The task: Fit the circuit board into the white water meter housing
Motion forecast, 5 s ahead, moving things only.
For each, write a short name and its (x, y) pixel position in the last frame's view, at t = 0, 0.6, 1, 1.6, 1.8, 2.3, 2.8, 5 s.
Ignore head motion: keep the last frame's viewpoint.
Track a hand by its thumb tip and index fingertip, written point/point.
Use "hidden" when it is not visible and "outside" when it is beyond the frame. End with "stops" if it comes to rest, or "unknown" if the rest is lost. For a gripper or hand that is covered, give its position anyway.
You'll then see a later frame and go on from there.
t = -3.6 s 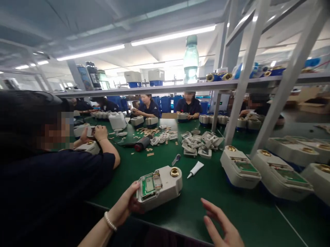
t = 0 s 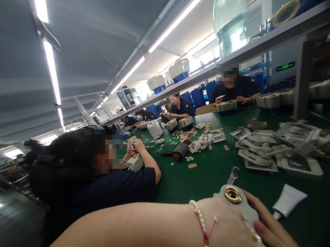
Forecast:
white water meter housing with circuit board: (238, 209) (234, 241) (229, 240) (221, 237) (218, 235) (214, 232) (220, 234) (171, 157)
right hand: (251, 213)/(237, 191) (252, 218)/(235, 188) (254, 222)/(235, 189) (256, 226)/(234, 187) (257, 225)/(233, 186) (258, 227)/(233, 186) (257, 226)/(233, 187) (249, 246)/(236, 213)

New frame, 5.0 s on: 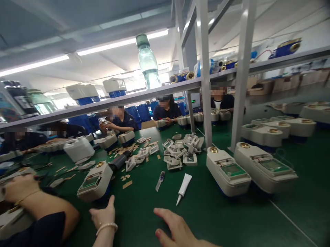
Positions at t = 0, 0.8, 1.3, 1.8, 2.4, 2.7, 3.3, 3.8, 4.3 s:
white water meter housing with circuit board: (227, 172) (227, 171) (224, 187) (152, 244) outside outside outside outside outside
white glue tube: (184, 187) (185, 181) (179, 177) stops
right hand: (157, 234)/(153, 211) (223, 186)/(252, 171) (222, 207)/(243, 189) outside (150, 203)/(145, 199) (148, 207)/(142, 201) (147, 206)/(142, 202) (149, 210)/(143, 205) (151, 211)/(144, 204)

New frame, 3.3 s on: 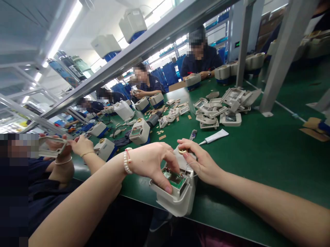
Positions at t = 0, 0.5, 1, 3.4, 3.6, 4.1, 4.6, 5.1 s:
white water meter housing with circuit board: (177, 180) (178, 180) (181, 183) hidden (175, 161) (174, 180) (174, 184) (176, 182)
left hand: (171, 196)/(178, 175) (169, 193)/(169, 172) (173, 208)/(167, 181) (138, 130)/(138, 128) (138, 131)/(137, 128) (157, 195)/(159, 176) (187, 226)/(179, 194) (180, 234)/(185, 230)

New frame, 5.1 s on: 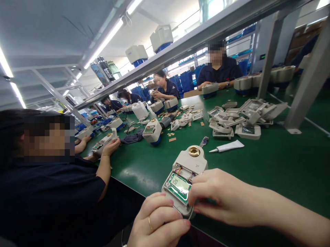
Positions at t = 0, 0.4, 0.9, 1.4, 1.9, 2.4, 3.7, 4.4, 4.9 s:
white water meter housing with circuit board: (186, 178) (185, 178) (185, 178) (186, 177) (186, 178) (185, 177) (185, 177) (189, 173) (189, 172)
left hand: (185, 227)/(189, 225) (171, 215)/(182, 212) (172, 211)/(183, 208) (176, 211)/(185, 207) (175, 209)/(187, 209) (173, 211)/(183, 208) (170, 193)/(173, 196) (180, 198)/(170, 195) (183, 196)/(174, 199)
right hand: (196, 210)/(192, 211) (195, 206)/(193, 208) (194, 206)/(195, 209) (190, 205)/(194, 208) (194, 201)/(196, 204) (193, 201)/(193, 201) (191, 198)/(191, 201) (191, 196)/(191, 200) (192, 196)/(193, 200)

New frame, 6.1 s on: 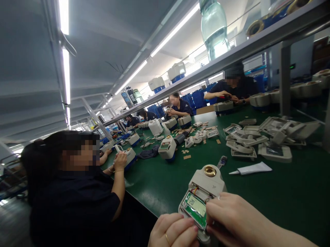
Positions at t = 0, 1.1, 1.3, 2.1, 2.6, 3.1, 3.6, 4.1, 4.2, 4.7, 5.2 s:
white water meter housing with circuit board: (203, 198) (204, 199) (204, 199) (203, 199) (202, 200) (203, 201) (203, 200) (204, 200) (203, 201) (205, 205) (207, 205)
right hand: (212, 224)/(215, 231) (209, 223)/(214, 230) (209, 224)/(214, 232) (210, 222)/(213, 230) (208, 223)/(212, 231) (215, 224)/(210, 227) (214, 223)/(211, 227) (212, 223)/(210, 224) (214, 224)/(211, 220) (225, 180)/(224, 176) (224, 184)/(219, 174)

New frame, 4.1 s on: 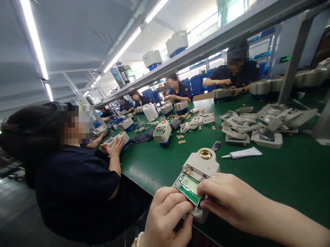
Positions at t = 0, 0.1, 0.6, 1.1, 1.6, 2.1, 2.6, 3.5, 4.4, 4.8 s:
left hand: (186, 212)/(194, 208) (184, 212)/(191, 207) (180, 209)/(175, 191) (200, 213)/(193, 183) (216, 240)/(202, 187) (197, 208)/(202, 193) unknown
right hand: (205, 200)/(203, 201) (207, 201)/(204, 198) (223, 163)/(221, 159) (219, 166)/(215, 158) (217, 176)/(211, 156) (219, 177)/(211, 158) stops

